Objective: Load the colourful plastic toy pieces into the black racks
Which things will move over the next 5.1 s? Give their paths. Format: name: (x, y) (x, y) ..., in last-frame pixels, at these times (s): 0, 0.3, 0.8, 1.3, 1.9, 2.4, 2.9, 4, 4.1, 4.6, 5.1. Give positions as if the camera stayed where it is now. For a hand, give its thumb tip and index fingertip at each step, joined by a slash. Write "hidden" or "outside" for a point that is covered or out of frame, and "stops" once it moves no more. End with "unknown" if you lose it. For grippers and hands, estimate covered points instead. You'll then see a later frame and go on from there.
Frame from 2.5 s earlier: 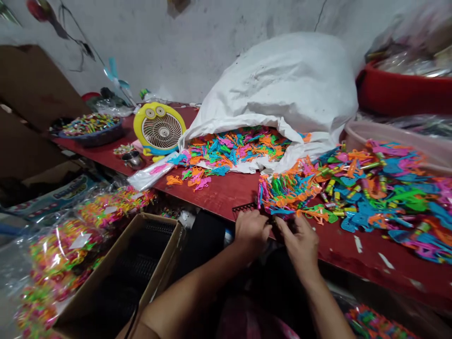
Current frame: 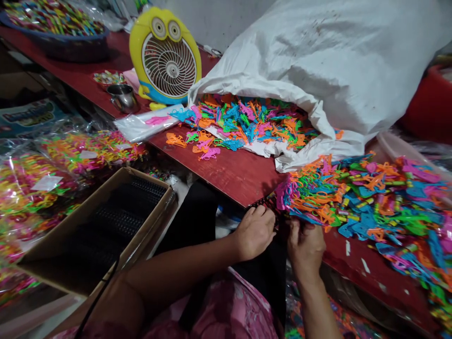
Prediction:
black plastic rack: (277, 211) (279, 211) (278, 212) (279, 215) (282, 215) (292, 219) (292, 219) (286, 222) (286, 222) (281, 218) (282, 215)
stacked bunch of colourful toy pieces: (307, 192) (307, 192) (305, 192) (303, 189) (308, 191) (318, 193) (319, 190) (324, 191) (324, 191) (316, 188) (315, 187)
left hand: (277, 234)/(274, 223) (276, 233)/(278, 219) (274, 233)/(277, 219) (273, 208)/(276, 197) (288, 214)/(285, 189) (290, 214)/(288, 186) (295, 194)/(291, 188) (326, 212)/(330, 193) (333, 219)/(330, 205) (323, 206)/(318, 205) (282, 185)/(287, 170)
right hand: (294, 220)/(292, 221) (293, 216)/(292, 221) (293, 215)/(293, 221) (288, 216)/(291, 217) (295, 215)/(294, 216) (304, 213)/(361, 206) (306, 207)/(342, 198) (301, 216)/(300, 216) (301, 215)/(299, 216) (295, 210)/(294, 210) (295, 214)/(308, 206)

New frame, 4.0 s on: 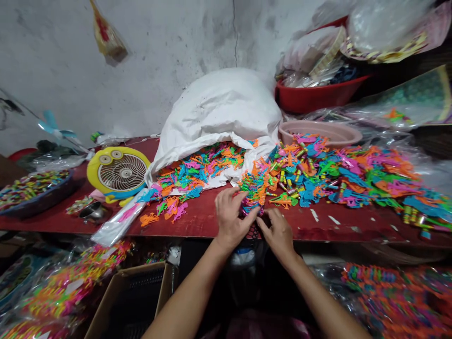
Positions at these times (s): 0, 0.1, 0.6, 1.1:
left hand: (256, 208)/(248, 194) (264, 209)/(257, 201) (258, 203)/(256, 204) (230, 205)/(228, 192)
right hand: (260, 217)/(261, 217) (260, 216)/(262, 217) (257, 214)/(257, 215) (259, 218)/(263, 205)

